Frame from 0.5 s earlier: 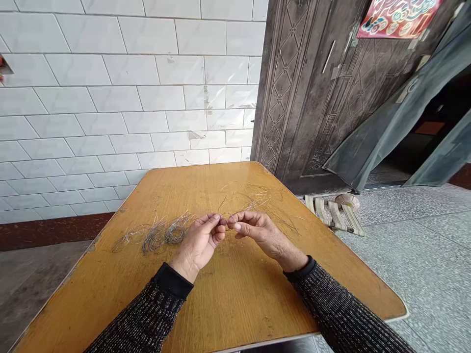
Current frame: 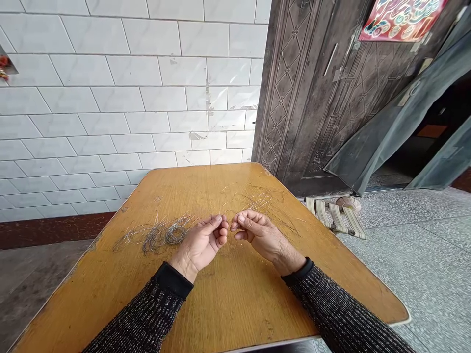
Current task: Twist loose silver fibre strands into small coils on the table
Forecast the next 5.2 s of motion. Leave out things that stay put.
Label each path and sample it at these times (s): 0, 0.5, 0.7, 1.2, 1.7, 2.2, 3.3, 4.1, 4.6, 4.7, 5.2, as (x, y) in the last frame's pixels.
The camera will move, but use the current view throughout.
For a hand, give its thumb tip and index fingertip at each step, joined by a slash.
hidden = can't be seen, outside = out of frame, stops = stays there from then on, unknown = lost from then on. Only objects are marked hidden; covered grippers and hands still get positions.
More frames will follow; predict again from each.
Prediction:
thin silver fibre strand: (229, 222) (228, 221) (229, 221) (218, 219) (214, 226) (212, 225) hidden hidden hidden hidden hidden
loose bunch of silver fibre strands: (258, 201) (258, 201) (258, 201) (258, 201) (258, 201) (258, 201) (258, 201) (253, 204) (255, 198) (254, 198) (253, 193)
left hand: (223, 218)/(224, 220) (223, 217)/(224, 221) (224, 217)/(226, 219) (216, 217)/(212, 216) (212, 233)/(211, 232) (208, 234)/(209, 234) (228, 239)/(227, 243) (227, 241)/(225, 249) stops
right hand: (241, 217)/(237, 223) (239, 218)/(235, 224) (239, 217)/(238, 225) (236, 217)/(238, 225) (238, 216)/(241, 224) (242, 210)/(245, 220) (286, 211)/(283, 215) (270, 207)/(269, 208) (271, 197)/(269, 203) (269, 195)/(269, 202) (268, 190)/(266, 194)

